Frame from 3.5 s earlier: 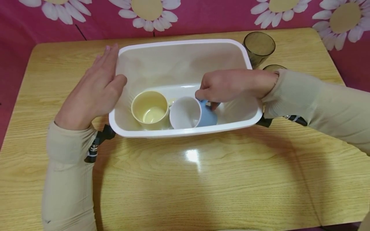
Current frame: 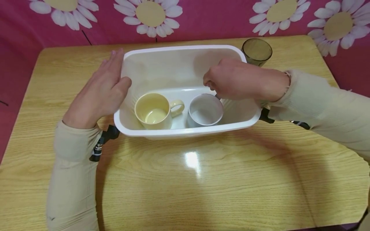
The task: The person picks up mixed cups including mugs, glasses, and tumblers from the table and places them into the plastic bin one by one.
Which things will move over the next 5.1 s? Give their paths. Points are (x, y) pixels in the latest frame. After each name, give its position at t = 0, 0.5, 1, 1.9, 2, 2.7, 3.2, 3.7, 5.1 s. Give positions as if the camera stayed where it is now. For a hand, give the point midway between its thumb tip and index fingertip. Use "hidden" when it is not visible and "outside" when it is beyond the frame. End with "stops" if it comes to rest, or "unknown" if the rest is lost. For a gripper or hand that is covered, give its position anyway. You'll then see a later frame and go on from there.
right hand: (212, 91) (213, 82) (216, 76) (239, 54) (243, 51) (263, 46) (266, 46) (266, 53) (261, 69)

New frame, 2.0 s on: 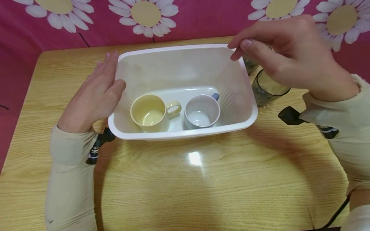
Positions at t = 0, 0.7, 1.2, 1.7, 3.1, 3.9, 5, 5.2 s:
right hand: (237, 50) (258, 44) (263, 44) (263, 50) (259, 67) (276, 52) (268, 84) (268, 84)

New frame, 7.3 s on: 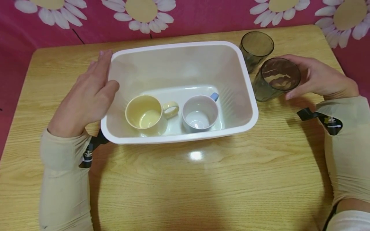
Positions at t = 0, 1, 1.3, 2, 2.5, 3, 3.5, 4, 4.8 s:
smoky translucent tumbler: (275, 79) (281, 62) (283, 56) (286, 39) (266, 37) (246, 38) (222, 36) (198, 40) (158, 50)
right hand: (275, 81) (279, 65) (283, 60) (286, 43) (268, 43) (250, 44) (227, 43) (204, 44) (167, 56)

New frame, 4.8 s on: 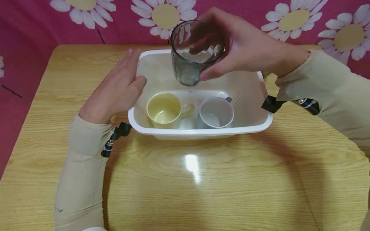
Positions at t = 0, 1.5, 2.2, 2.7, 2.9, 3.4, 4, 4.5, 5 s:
smoky translucent tumbler: (195, 52) (168, 68) (168, 81) (173, 87) (174, 88) (172, 87) (168, 86) stops
right hand: (197, 59) (173, 74) (175, 87) (180, 91) (179, 93) (188, 96) (185, 95) (186, 95) (188, 89)

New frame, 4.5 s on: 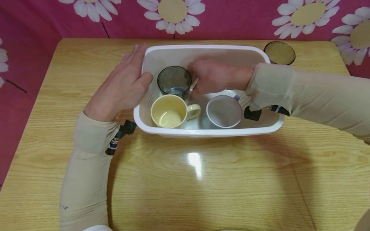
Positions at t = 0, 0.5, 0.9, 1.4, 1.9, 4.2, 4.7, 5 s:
right hand: (192, 92) (194, 86) (192, 77) (200, 61) (216, 44) (297, 23) (305, 24) (310, 22)

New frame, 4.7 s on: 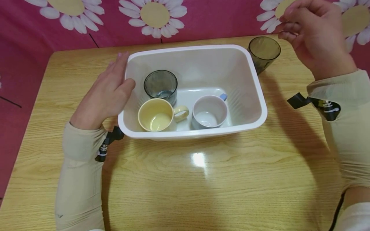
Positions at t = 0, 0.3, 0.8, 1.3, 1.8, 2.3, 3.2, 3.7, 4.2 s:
right hand: (283, 18) (287, 16) (292, 17) (294, 19) (285, 27) (267, 39) (256, 56) stops

